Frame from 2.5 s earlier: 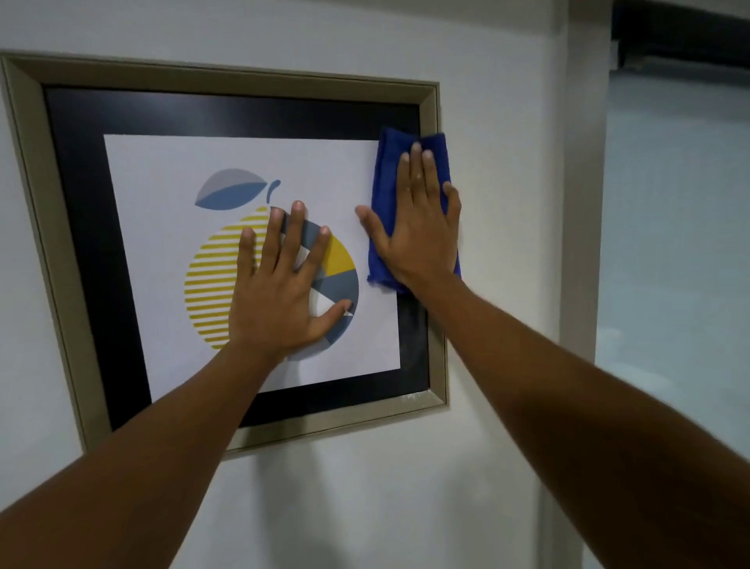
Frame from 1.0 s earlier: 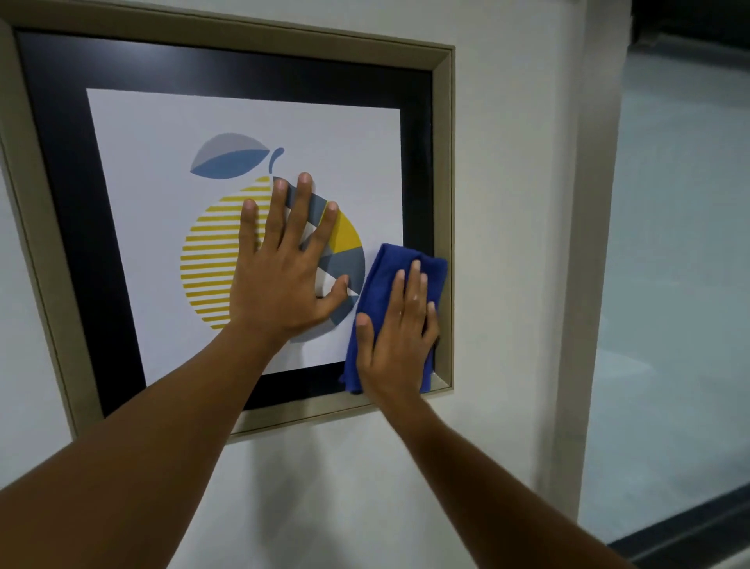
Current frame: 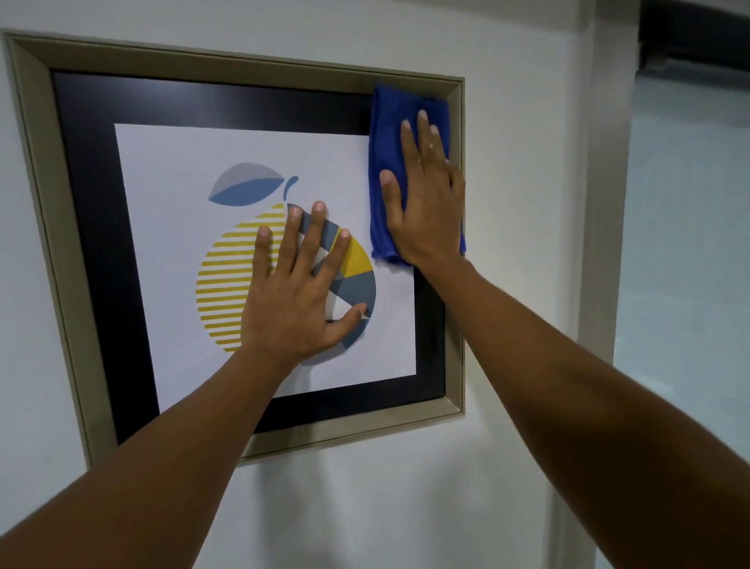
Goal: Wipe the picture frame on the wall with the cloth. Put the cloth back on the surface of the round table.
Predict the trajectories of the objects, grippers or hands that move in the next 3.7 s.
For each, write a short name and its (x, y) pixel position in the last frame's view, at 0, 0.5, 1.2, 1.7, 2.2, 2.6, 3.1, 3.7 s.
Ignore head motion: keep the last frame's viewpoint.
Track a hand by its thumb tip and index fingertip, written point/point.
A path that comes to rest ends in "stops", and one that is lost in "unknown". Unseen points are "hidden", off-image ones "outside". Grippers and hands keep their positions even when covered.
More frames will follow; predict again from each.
blue cloth: (414, 175) (406, 349) (430, 252) (428, 290) (418, 296) (432, 198) outside outside
left hand: (362, 296)/(339, 225) (365, 296)/(340, 223) (363, 297)/(338, 226) (363, 296)/(339, 225) (362, 299)/(340, 227) (378, 316)/(358, 245) outside outside
right hand: (390, 174)/(414, 133) (373, 338)/(414, 299) (407, 249)/(429, 205) (406, 295)/(429, 254) (396, 285)/(419, 243) (430, 197)/(449, 160) outside outside

